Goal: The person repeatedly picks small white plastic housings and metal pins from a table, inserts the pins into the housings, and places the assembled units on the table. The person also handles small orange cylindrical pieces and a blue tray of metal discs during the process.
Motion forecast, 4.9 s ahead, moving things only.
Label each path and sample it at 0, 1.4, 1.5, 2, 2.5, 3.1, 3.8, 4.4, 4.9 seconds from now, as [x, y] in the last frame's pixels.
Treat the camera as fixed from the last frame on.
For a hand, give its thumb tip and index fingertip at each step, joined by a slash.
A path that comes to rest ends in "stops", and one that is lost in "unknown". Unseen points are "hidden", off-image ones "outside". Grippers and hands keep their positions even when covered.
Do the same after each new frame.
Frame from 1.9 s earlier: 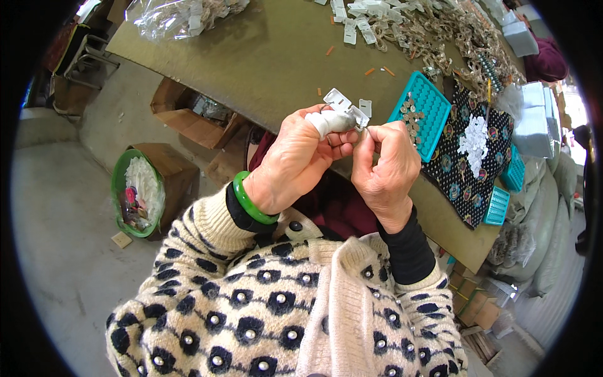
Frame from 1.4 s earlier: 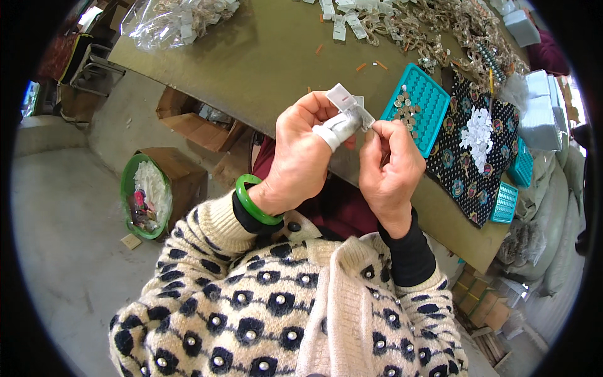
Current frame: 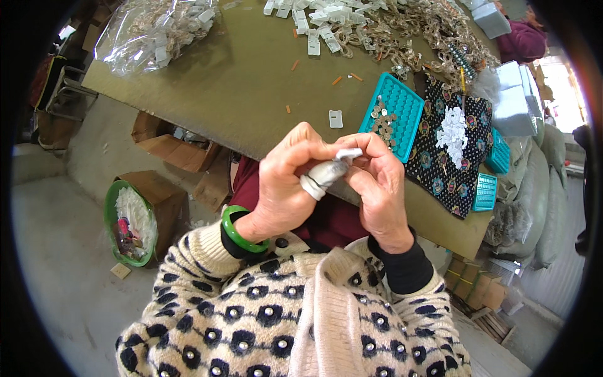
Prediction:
white hinged plastic housing: [349, 154] [349, 124] [348, 124] [349, 120] [350, 123] [344, 124] [342, 128] [357, 119] [354, 123]
coiled wire bundle with metal contact: hidden [335, 174] [334, 174] [334, 171] [329, 173] [324, 174] [345, 175] [347, 167] hidden
small metal disc: hidden hidden hidden [390, 116] [347, 133] [345, 136] [351, 133] [357, 130] hidden
small metal disc: hidden hidden hidden hidden hidden hidden hidden [372, 124] [352, 132]
left hand: [342, 163]/[344, 147] [348, 140]/[352, 122] [347, 140]/[350, 120] [343, 140]/[346, 116] [347, 147]/[347, 125] [344, 142]/[344, 125] [344, 138]/[342, 129] [340, 126]/[354, 113] [333, 138]/[344, 122]
right hand: [353, 165]/[349, 146] [396, 99]/[399, 98] [399, 106]/[401, 105] [396, 118]/[396, 115] [357, 143]/[354, 131] [361, 139]/[355, 128] [391, 107]/[391, 99] [379, 126]/[380, 120] [358, 134]/[362, 126]

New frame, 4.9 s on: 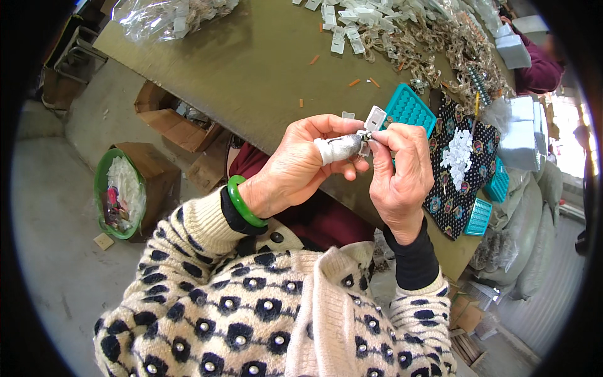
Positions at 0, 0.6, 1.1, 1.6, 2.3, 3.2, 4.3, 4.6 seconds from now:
white hinged plastic housing: [371, 128] [371, 127] [379, 128] [382, 141] [371, 145] [364, 162] [366, 153] [363, 154]
coiled wire bundle with metal contact: hidden hidden hidden [368, 174] hidden hidden [361, 197] hidden
small metal disc: [367, 137] [366, 139] [371, 146] [375, 153] [365, 149] hidden hidden hidden
left hand: [349, 139]/[361, 125] [348, 138]/[361, 122] [359, 144]/[368, 131] [363, 145]/[375, 137] [348, 142]/[356, 133] [349, 155]/[350, 153] [347, 140]/[354, 139] [348, 144]/[353, 139]
right hand: [373, 140]/[380, 133] [370, 141]/[378, 135] [377, 138]/[384, 119] [394, 137]/[397, 124] [364, 158]/[375, 134] [346, 160]/[363, 140] [382, 177]/[397, 152] [443, 170]/[443, 163]

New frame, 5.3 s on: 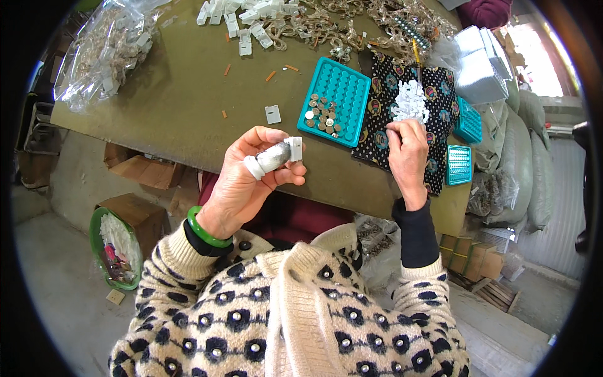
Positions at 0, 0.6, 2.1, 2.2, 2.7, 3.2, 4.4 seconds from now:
white hinged plastic housing: [294, 149] [291, 146] [304, 151] [302, 152] [286, 143] [268, 116] hidden
coiled wire bundle with metal contact: hidden hidden hidden hidden hidden [257, 167] [226, 139]
small white plastic tab: hidden [395, 128] [315, 150] [309, 148] [289, 137] hidden hidden
wired metal contact with orange sleeves: hidden hidden hidden hidden hidden [283, 35] [279, 91]
left hand: [274, 145]/[282, 136] [270, 141]/[282, 132] [282, 146]/[299, 133] [281, 146]/[296, 133] [274, 144]/[279, 128] [256, 119]/[263, 111] [288, 153]/[289, 141]
right hand: [391, 131]/[391, 127] [401, 133]/[400, 127] [315, 153]/[321, 149] [312, 153]/[318, 150] [299, 144]/[297, 140] [283, 45]/[292, 43] [289, 97]/[276, 101]

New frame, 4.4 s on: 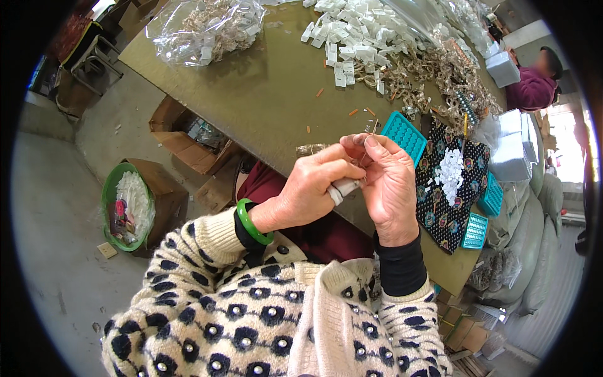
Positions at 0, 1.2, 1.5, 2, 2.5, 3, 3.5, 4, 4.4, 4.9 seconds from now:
wired metal contact with orange sleeves: [369, 129] [348, 176] [352, 172] [383, 155] [389, 169] [287, 161] [120, 31] outside hidden hidden
left hand: [358, 180]/[364, 171] [330, 164]/[334, 178] [327, 142]/[330, 164] [346, 128]/[345, 133] [291, 128]/[295, 116] [268, 145]/[271, 126] [119, 41]/[115, 21] outside outside [301, 125]/[317, 116]
right hand: [376, 136]/[364, 135] [359, 179]/[356, 178] [367, 170]/[361, 173] [387, 161]/[386, 160] [391, 182]/[389, 182] [328, 168]/[323, 147] [319, 151]/[314, 149] [323, 168]/[318, 163] [333, 169]/[328, 165] [367, 89]/[365, 91]

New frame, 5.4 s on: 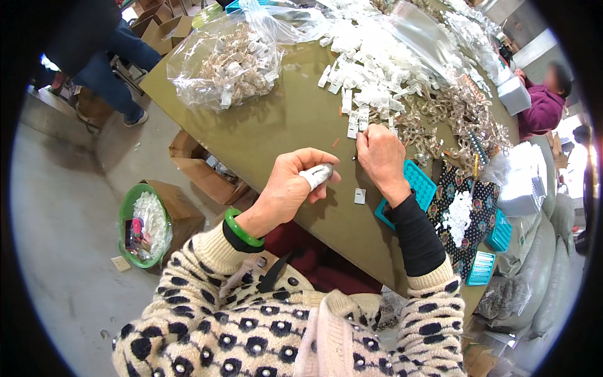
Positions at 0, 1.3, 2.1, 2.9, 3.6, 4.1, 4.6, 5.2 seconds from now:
white hinged plastic housing: [363, 121] [336, 181] [334, 169] [319, 165] [314, 141] [331, 129] [357, 165] [363, 216]
coiled wire bundle with metal contact: hidden hidden [390, 115] [414, 115] [411, 131] [406, 164] [409, 180] [380, 213]
left hand: [325, 170]/[335, 163] [327, 191]/[337, 184] [339, 179]/[341, 173] [326, 175]/[328, 169] [328, 152]/[326, 147] [322, 136]/[318, 123] [365, 181]/[368, 169] [375, 223]/[378, 208]
right hand: [357, 133]/[366, 139] [361, 165]/[365, 158] [393, 123]/[394, 122] [420, 111]/[417, 105] [423, 129]/[421, 124] [420, 165]/[419, 158] [419, 190]/[421, 179] [379, 217]/[391, 203]

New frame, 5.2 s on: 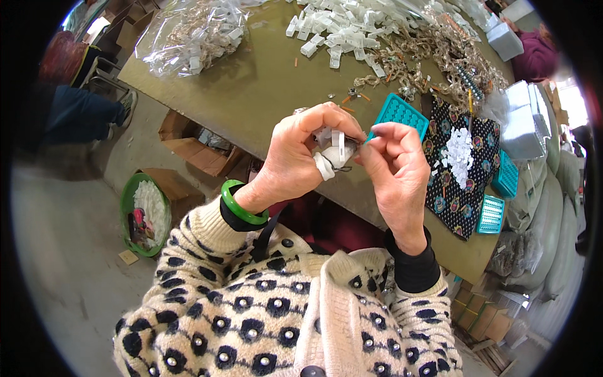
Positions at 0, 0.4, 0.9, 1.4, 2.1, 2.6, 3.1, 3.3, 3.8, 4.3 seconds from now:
white hinged plastic housing: [337, 143] [315, 135] [308, 135] [308, 161] [313, 147] [320, 149] [329, 140] [336, 143] [344, 142] [343, 143]
coiled wire bundle with metal contact: [361, 143] [359, 147] [357, 161] [352, 159] [345, 174] [352, 156] [354, 155] [348, 158] [354, 156] [355, 158]
left hand: [357, 155]/[356, 135] [338, 150]/[335, 130] [323, 153]/[326, 136] [335, 174]/[327, 153] [322, 155]/[335, 150] [327, 161]/[342, 141] [325, 158]/[332, 136] [332, 167]/[334, 143] [348, 166]/[344, 152] [345, 155]/[341, 145]
right hand: [361, 148]/[373, 132] [360, 153]/[364, 152] [365, 165]/[360, 155] [355, 168]/[355, 161] [352, 177]/[353, 169] [357, 166]/[360, 158] [358, 164]/[364, 160] [357, 165]/[360, 162] [362, 168]/[362, 160] [362, 168]/[361, 160]

